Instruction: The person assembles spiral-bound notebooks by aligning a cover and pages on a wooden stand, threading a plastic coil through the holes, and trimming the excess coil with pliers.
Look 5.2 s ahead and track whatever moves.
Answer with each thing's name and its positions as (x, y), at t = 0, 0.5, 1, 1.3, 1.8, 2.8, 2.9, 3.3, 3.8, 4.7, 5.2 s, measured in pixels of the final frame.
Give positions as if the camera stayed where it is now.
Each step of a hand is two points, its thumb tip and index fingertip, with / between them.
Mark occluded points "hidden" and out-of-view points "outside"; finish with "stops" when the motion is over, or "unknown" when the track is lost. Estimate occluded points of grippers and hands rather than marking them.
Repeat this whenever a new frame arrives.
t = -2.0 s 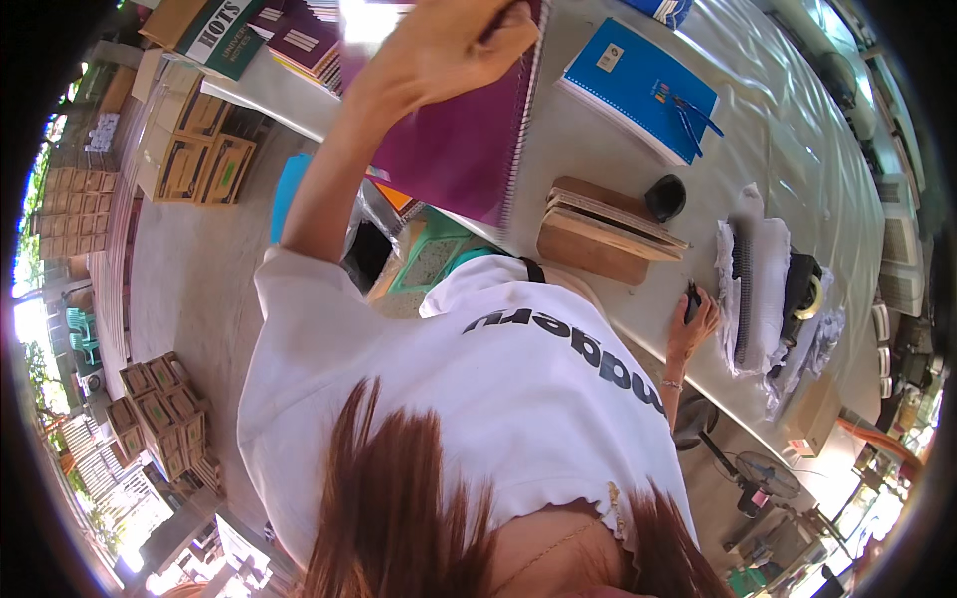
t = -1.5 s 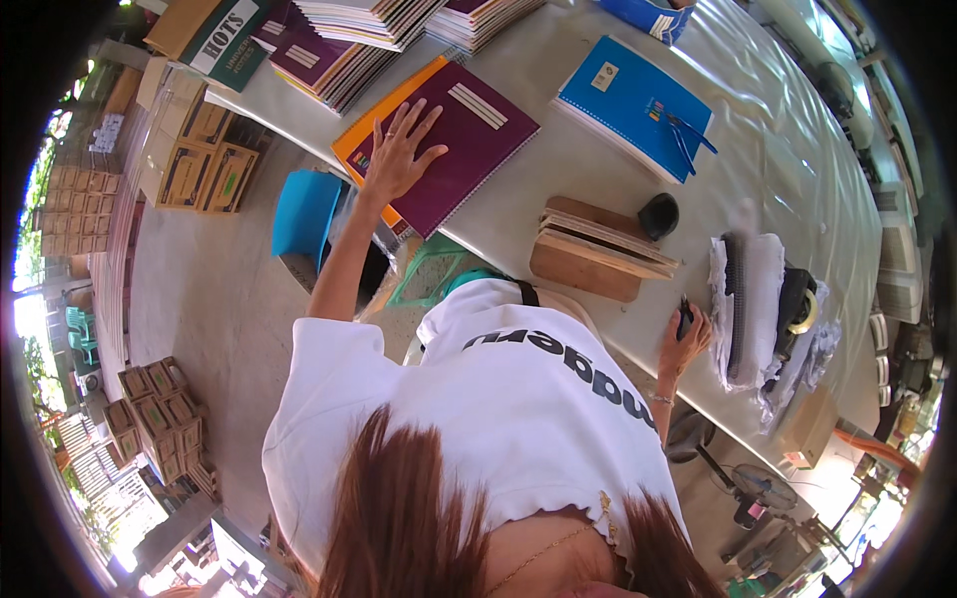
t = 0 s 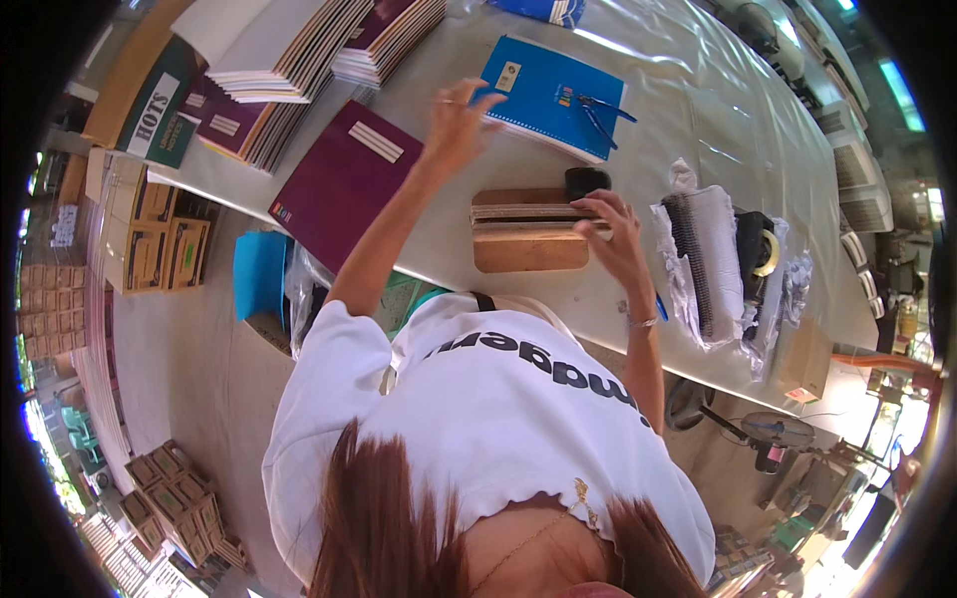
light blue notebook: (550, 94) (550, 94) (554, 88) (561, 43) (644, 110) (605, 210) (600, 208) (588, 207) (531, 202) (571, 220) (571, 220)
blue-handled pliers: (598, 112) (599, 112) (650, 111) (638, 97) (624, 100) (596, 107) stops
left hand: (500, 125)/(503, 97) (528, 133)/(545, 111) (541, 117)/(542, 106) (520, 54)/(514, 45) (606, 53)/(613, 35) (682, 231)/(710, 219) (675, 227)/(698, 213) (553, 203)/(558, 151) (478, 233)/(467, 214) (453, 223)/(404, 211) (498, 259)/(468, 253)
right hand: (581, 222)/(584, 202) (601, 142)/(610, 134) (647, 129)/(652, 128) (633, 117)/(639, 116) (645, 140)/(666, 116) (634, 226)/(642, 222) (631, 226)/(638, 221) (607, 230)/(622, 200) (693, 230)/(704, 214) (758, 308)/(763, 301) (763, 327)/(767, 329)

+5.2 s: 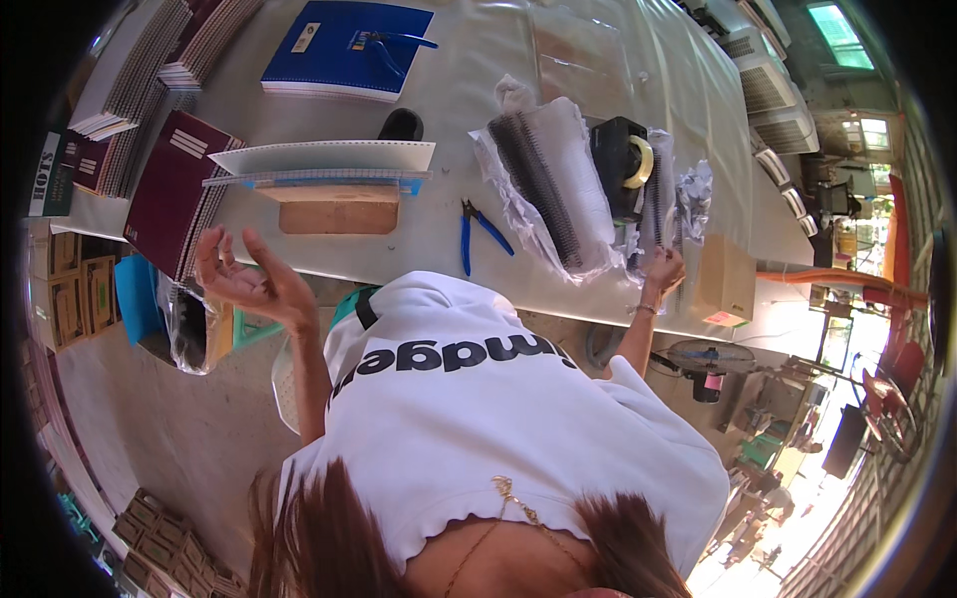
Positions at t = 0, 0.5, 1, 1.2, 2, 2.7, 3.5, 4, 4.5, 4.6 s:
light blue notebook: (325, 167) (325, 167) (325, 167) (325, 167) (325, 167) (315, 166) (314, 164) (314, 166) (308, 175) (302, 175)
black spiral coil: (659, 224) (664, 229) (683, 222) (686, 223) (702, 229) (475, 144) (505, 155) (513, 190) (472, 219) (462, 224)
left hand: (251, 229)/(214, 232) (288, 209)/(246, 205) (291, 210)/(256, 197) (305, 201)/(274, 183) (347, 199)/(327, 173) (440, 168)/(416, 150) (442, 167)/(421, 153) (433, 186)/(435, 168) (425, 225)/(422, 202) (425, 223)/(423, 200)
right hand: (660, 248)/(666, 250) (664, 258)/(668, 260) (677, 260)/(684, 260) (683, 262)/(696, 265) (726, 260)/(725, 249) (464, 147)/(464, 126) (460, 162)/(452, 150) (449, 182)/(450, 178) (404, 170)/(388, 129) (400, 168)/(386, 126)

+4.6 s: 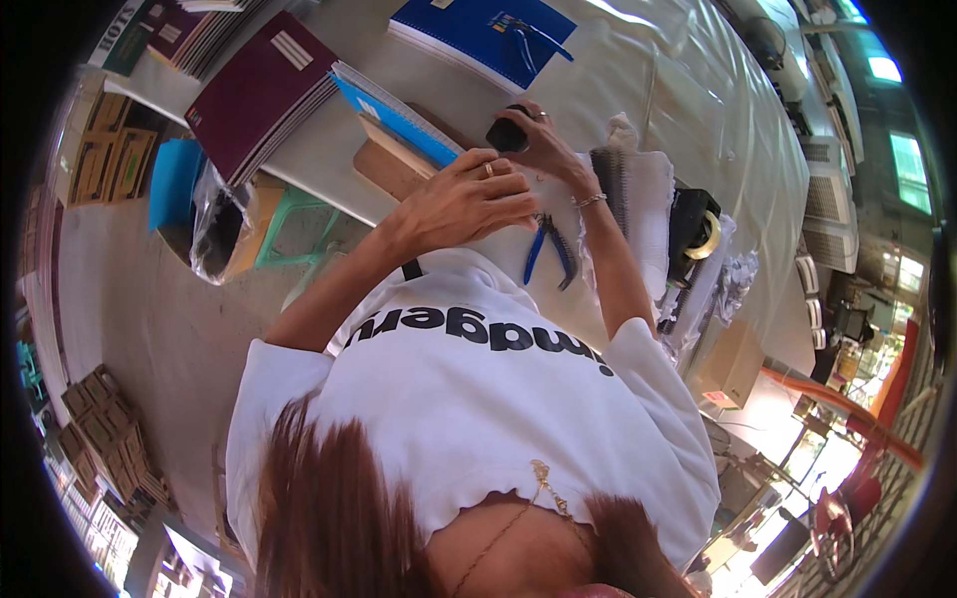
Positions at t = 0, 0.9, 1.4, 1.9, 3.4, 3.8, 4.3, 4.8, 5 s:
light blue notebook: (414, 132) (415, 146) (424, 146) (421, 144) (442, 149) (444, 145) (448, 145) (454, 144) (446, 145)
black rubber pad: (508, 132) (554, 196) (550, 185) (535, 174) (520, 141) (538, 109) (493, 125) (506, 126) (484, 122)
black spiral coil: (556, 242) (572, 243) (553, 224) (544, 211) (545, 184) (543, 185) (530, 163) (545, 168) (533, 176)
left hand: (521, 228)/(528, 206) (496, 210)/(476, 170) (505, 205)/(486, 167) (505, 205)/(482, 163) (470, 161)/(443, 110) (475, 152)/(444, 107) (470, 147)/(438, 102) (464, 143)/(432, 97) (441, 131)/(405, 90)
right hand: (496, 160)/(497, 114) (563, 228)/(539, 179) (536, 196)/(538, 159) (525, 190)/(525, 161) (533, 135)/(536, 143) (531, 113)/(522, 131) (503, 122)/(504, 125) (480, 132)/(503, 129) (500, 106)/(500, 127)

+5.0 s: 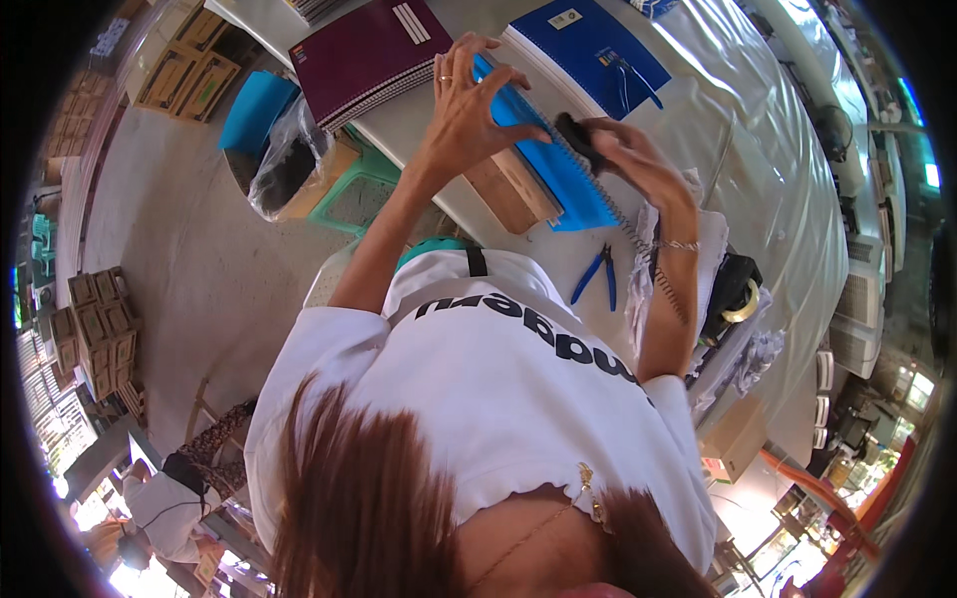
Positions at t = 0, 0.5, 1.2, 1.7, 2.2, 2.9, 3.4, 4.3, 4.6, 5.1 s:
light blue notebook: (544, 149) (560, 159) (539, 147) (534, 144) (553, 146) (560, 147) (564, 141) (567, 133) (575, 127) (559, 118)
blue-handled cutting pliers: (600, 274) (600, 274) (600, 274) (600, 274) (600, 274) (600, 274) (600, 274) (538, 215) (469, 141) (480, 183)
black rubber pad: (580, 141) (589, 120) (559, 111) (510, 95) (505, 82) (494, 72) (514, 87) (592, 153) stops
black spiral coil: (610, 202) (611, 190) (582, 178) (568, 186) (554, 173) (528, 155) (535, 147) (557, 162) (568, 163) (569, 162)
left hand: (541, 136)/(521, 89) (535, 128)/(517, 74) (517, 124)/(499, 69) (496, 113)/(483, 49) (476, 87)/(473, 63) (473, 80)/(479, 39) (477, 78)/(482, 49) (481, 116)/(494, 98) stops
right hand: (598, 130)/(590, 150) (584, 110)/(587, 120) (565, 86)/(565, 109) (528, 86)/(534, 98) (501, 74)/(516, 95) (499, 48)/(520, 74) (519, 70)/(513, 76) (530, 217)/(569, 201) (458, 150)/(485, 118) (482, 177)/(506, 158)

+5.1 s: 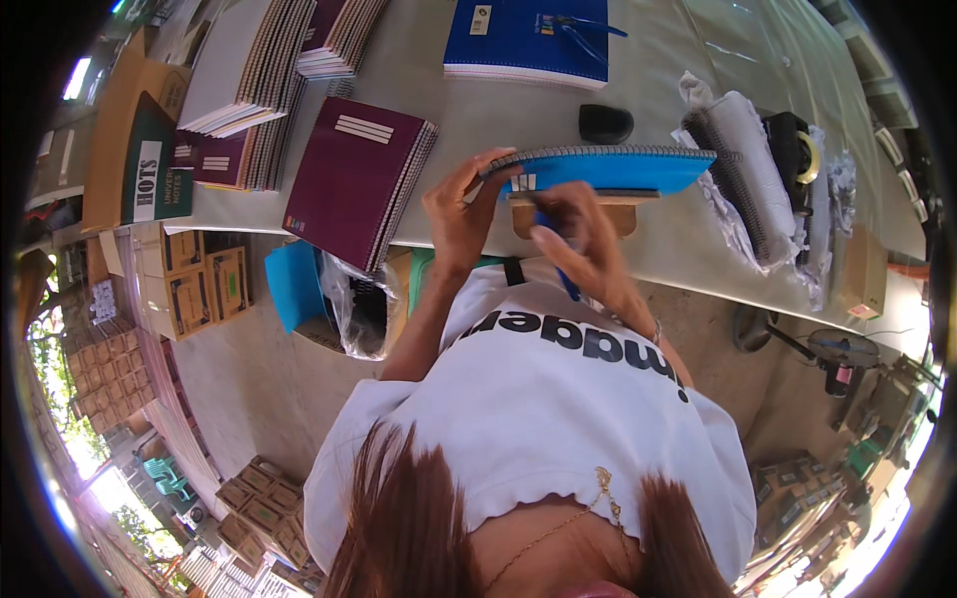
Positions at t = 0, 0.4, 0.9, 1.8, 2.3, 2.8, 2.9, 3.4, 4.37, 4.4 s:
light blue notebook: (601, 170) (595, 176) (340, 159) (360, 177) (351, 176) stops
dark blue notebook: (528, 36) (528, 36) (528, 36) (528, 36) (528, 36) (528, 36) (528, 36) (529, 19) outside outside
blue-handled cutting pliers: (552, 239) (690, 216) (690, 216) (689, 215) (689, 214) (714, 229) stops
black spiral coil: (598, 151) (603, 163) (397, 207) (404, 190) stops
left hand: (499, 174)/(507, 151) (479, 178)/(494, 155) (241, 210)/(239, 202) (288, 215)/(284, 211) (364, 87)/(355, 74) (530, 80)/(536, 51) (529, 81)/(536, 53) (531, 69)/(533, 52) outside outside
right hand: (548, 231)/(554, 198) (683, 216)/(692, 198) (683, 212)/(692, 196) (684, 211)/(694, 194) (685, 209)/(694, 194) (670, 117)/(667, 103) (645, 89)/(642, 76) (599, 59)/(602, 48) (613, 46)/(624, 33) (614, 41)/(628, 24)

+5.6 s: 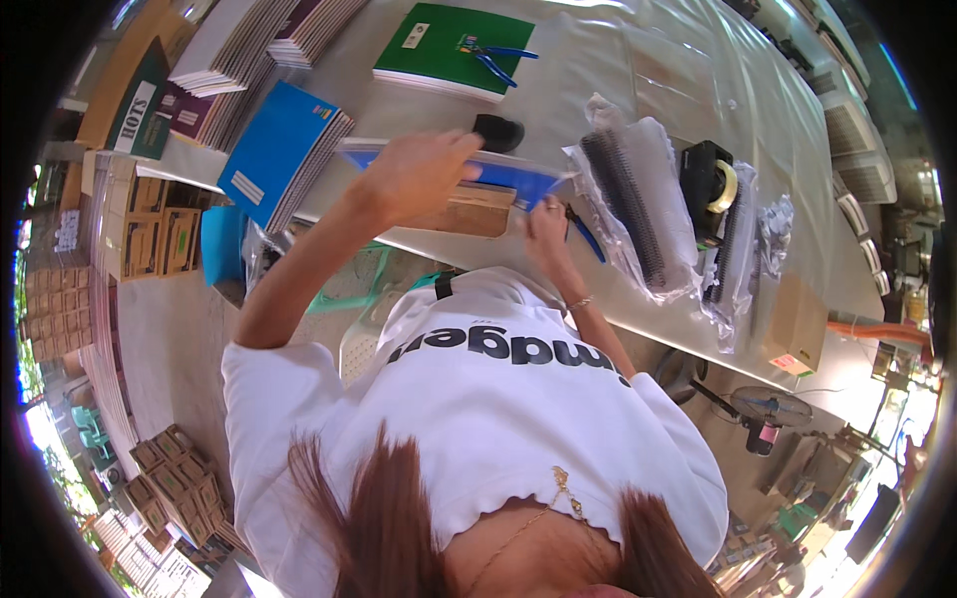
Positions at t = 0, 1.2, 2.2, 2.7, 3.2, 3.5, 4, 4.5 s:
dark blue notebook: (478, 169) (444, 164) (438, 166) (425, 159) stops
black spiral coil: hidden (725, 235) (766, 245) (714, 178) (579, 179) (587, 186) (581, 188) (579, 180)
left hand: (465, 164)/(471, 147) (385, 182)/(370, 154) (470, 199)/(423, 156) (544, 182)/(521, 164) (541, 182)/(520, 167) (545, 187)/(526, 167) (547, 187)/(531, 159) (541, 180)/(536, 144)
right hand: (526, 214)/(532, 204) (725, 251)/(735, 250) (767, 267)/(778, 258) (702, 168)/(716, 157) (568, 189)/(566, 168) (569, 190)/(568, 173) (570, 193)/(567, 172) (564, 182)/(565, 169)

